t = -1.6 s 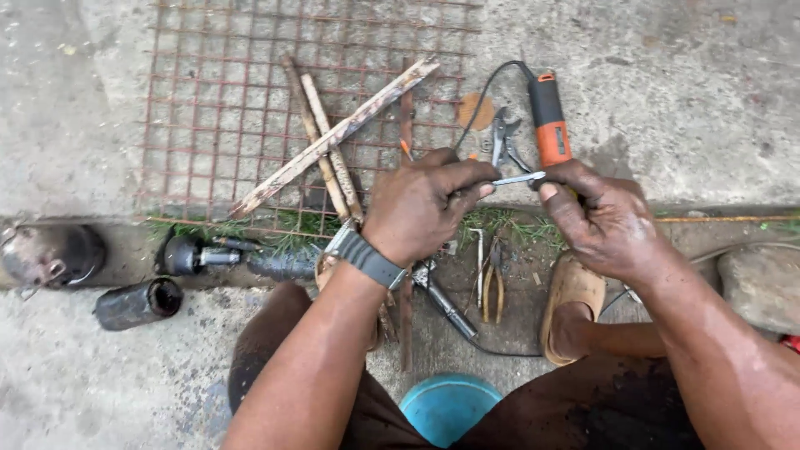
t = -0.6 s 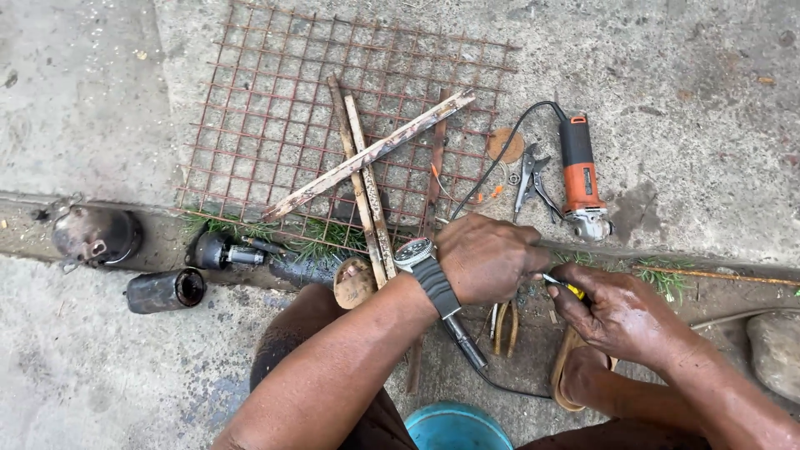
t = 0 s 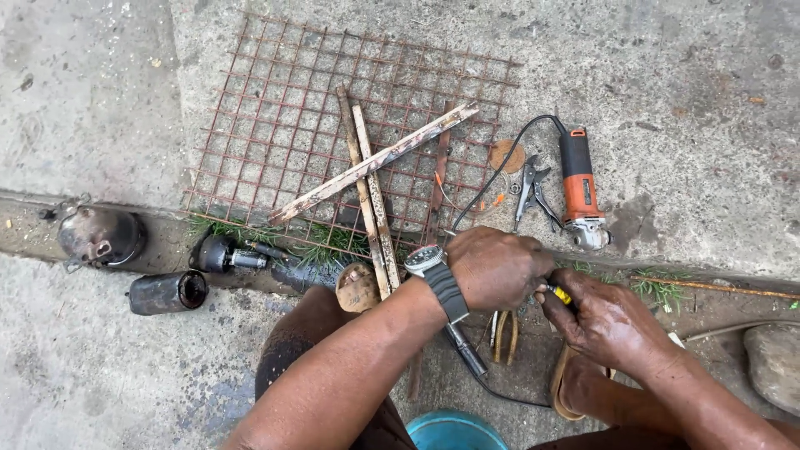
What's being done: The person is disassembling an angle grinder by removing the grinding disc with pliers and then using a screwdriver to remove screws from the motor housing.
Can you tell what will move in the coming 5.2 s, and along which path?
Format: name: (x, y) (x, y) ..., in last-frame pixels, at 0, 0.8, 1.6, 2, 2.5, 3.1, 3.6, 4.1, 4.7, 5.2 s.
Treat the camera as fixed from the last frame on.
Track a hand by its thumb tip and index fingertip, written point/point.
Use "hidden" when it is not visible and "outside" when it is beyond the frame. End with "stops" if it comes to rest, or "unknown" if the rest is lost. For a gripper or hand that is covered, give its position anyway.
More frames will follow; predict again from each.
yellow and black screwdriver: (554, 289) (568, 265) (582, 250) (575, 258) (577, 258) (604, 252) outside outside outside (711, 260)
orange and black angle grinder: (580, 188) (580, 188) (580, 188) (580, 188) (580, 188) (580, 188) (580, 188) (568, 186) (580, 219) (570, 325)
left hand: (523, 278)/(537, 275) (546, 254)/(548, 248) (516, 166)/(514, 148) (509, 157)/(510, 155) (510, 154)/(507, 154) (515, 159)/(510, 161) (563, 200)/(553, 205) (589, 208)/(545, 195) (596, 245)/(575, 228) (572, 347)/(579, 309)
right hand: (548, 304)/(555, 291) (579, 296)/(571, 248) (586, 286)/(579, 254) (581, 292)/(566, 270) (574, 291)/(569, 286) (612, 287)/(596, 255) (777, 254)/outside outside (778, 251)/outside (652, 265)/(663, 252)

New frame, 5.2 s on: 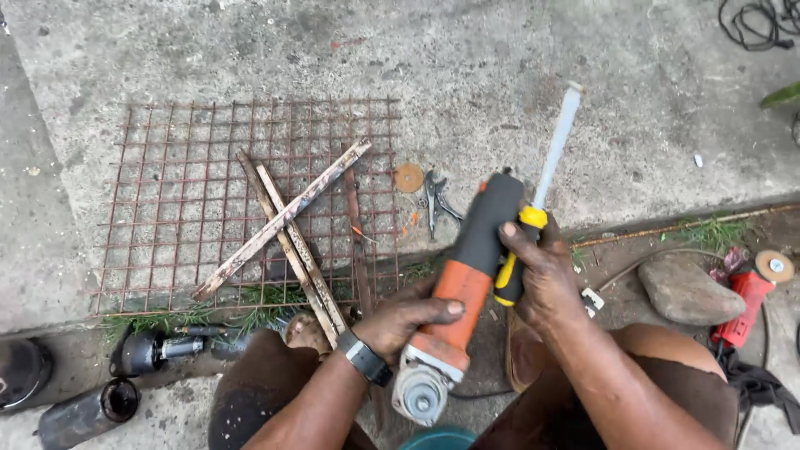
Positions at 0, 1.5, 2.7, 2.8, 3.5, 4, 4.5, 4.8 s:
yellow and black screwdriver: (538, 206) (524, 341) (521, 362) (547, 379) (596, 446) (574, 427) outside outside
orange and black angle grinder: (462, 290) (380, 242) (385, 288) (393, 298) (459, 437) (465, 413) (473, 380) (473, 380)
left hand: (463, 305)/(471, 277) (296, 201)/(340, 166) (344, 220)/(377, 202) (352, 226)/(397, 206) (437, 368)/(464, 344) (471, 364)/(421, 313) outside/(552, 423) outside
right hand: (500, 222)/(511, 212) (514, 397)/(513, 348) (560, 426)/(549, 377) (590, 447)/(575, 398) outside outside outside outside

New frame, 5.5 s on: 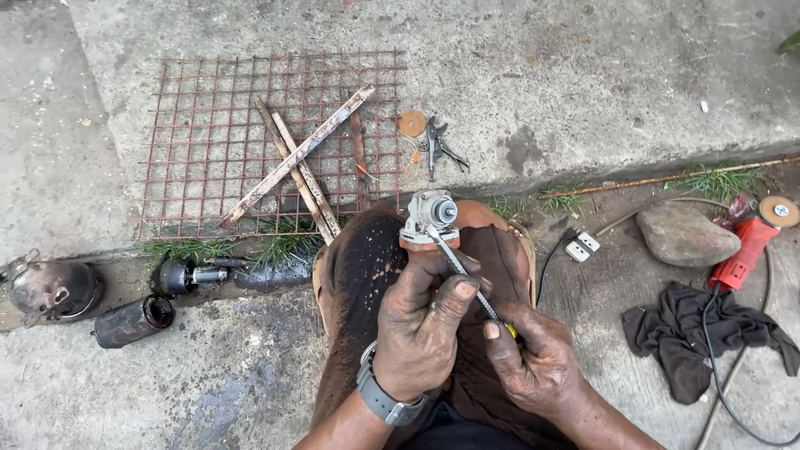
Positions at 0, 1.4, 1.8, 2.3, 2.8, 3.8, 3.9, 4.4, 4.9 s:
yellow and black screwdriver: (490, 312) (472, 257) (497, 211) (540, 210) (499, 248) (468, 257) (467, 258) (475, 262) (478, 263)
orange and black angle grinder: (430, 225) (430, 225) (440, 285) (450, 282) (392, 201) (386, 189) stops
left hand: (469, 285)/(471, 270) (400, 226)/(399, 224) (462, 254)/(430, 213) (487, 268)/(444, 212) (410, 182)/(350, 119) (418, 201)/(365, 147) (418, 203)/(363, 148) (422, 207)/(366, 145) (423, 209)/(362, 145)
right hand: (491, 330)/(480, 306) (493, 308)/(489, 280) (504, 249)/(495, 234) (542, 254)/(536, 246) (517, 306)/(526, 265) (499, 302)/(501, 274) (499, 301)/(500, 272) (508, 307)/(509, 279) (515, 310)/(513, 281)

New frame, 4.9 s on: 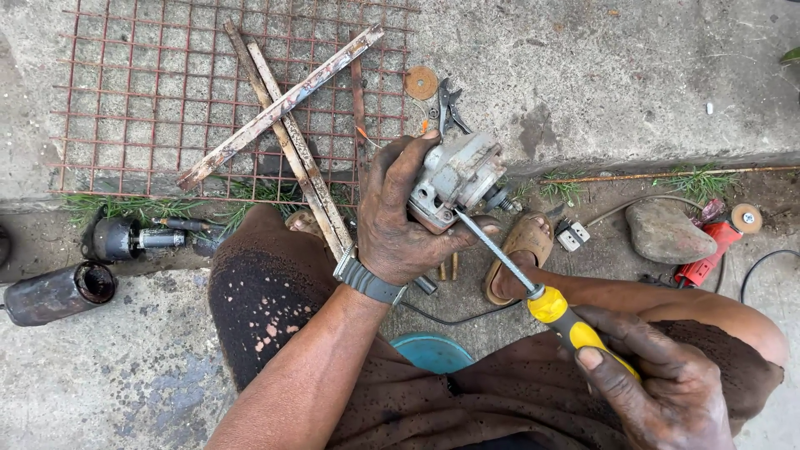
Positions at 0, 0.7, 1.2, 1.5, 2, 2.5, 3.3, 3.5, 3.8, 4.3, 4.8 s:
yellow and black screwdriver: (535, 291) (553, 292) (562, 273) (566, 242) (566, 144) (545, 113) (553, 141) (552, 142) (553, 148) (552, 153) (557, 132)
orange and black angle grinder: (448, 198) (454, 202) (450, 197) (447, 189) (435, 209) (444, 158) (445, 101) (440, 96) stops
left hand: (493, 232)/(430, 143) (490, 221)/(436, 151) (488, 216)/(429, 145) (481, 203)/(414, 130) (461, 149)/(409, 106) (458, 97)/(411, 74) (483, 94)/(408, 53) (482, 92)/(402, 49) (479, 93)/(400, 47) (477, 102)/(414, 45) (472, 99)/(409, 46)
right hand: (583, 357)/(577, 318) (600, 355)/(604, 301) (592, 315)/(633, 263) (606, 281)/(642, 251) (584, 190)/(599, 158) (610, 130)/(620, 106) (628, 145)/(624, 128) (629, 146)/(623, 130) (631, 149)/(629, 135) (627, 161)/(625, 146) (663, 123)/(651, 109)

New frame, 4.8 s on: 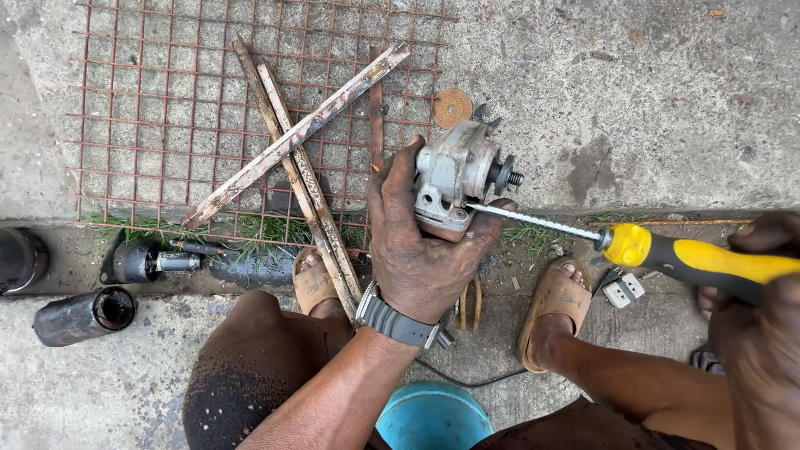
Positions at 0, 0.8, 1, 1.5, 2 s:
yellow and black screwdriver: (612, 241) (610, 224) (605, 221) (599, 221) (610, 218)
orange and black angle grinder: (450, 200) (434, 199) (431, 199) (433, 202) (425, 200)
left hand: (494, 210)/(409, 148) (481, 210)/(391, 143) (481, 203)/(382, 138) (481, 205)/(379, 144) (484, 207)/(375, 142)
right hand: (784, 288)/(761, 231) (790, 259)/(777, 194) (751, 262)/outside (738, 282)/outside (785, 214)/(761, 202)

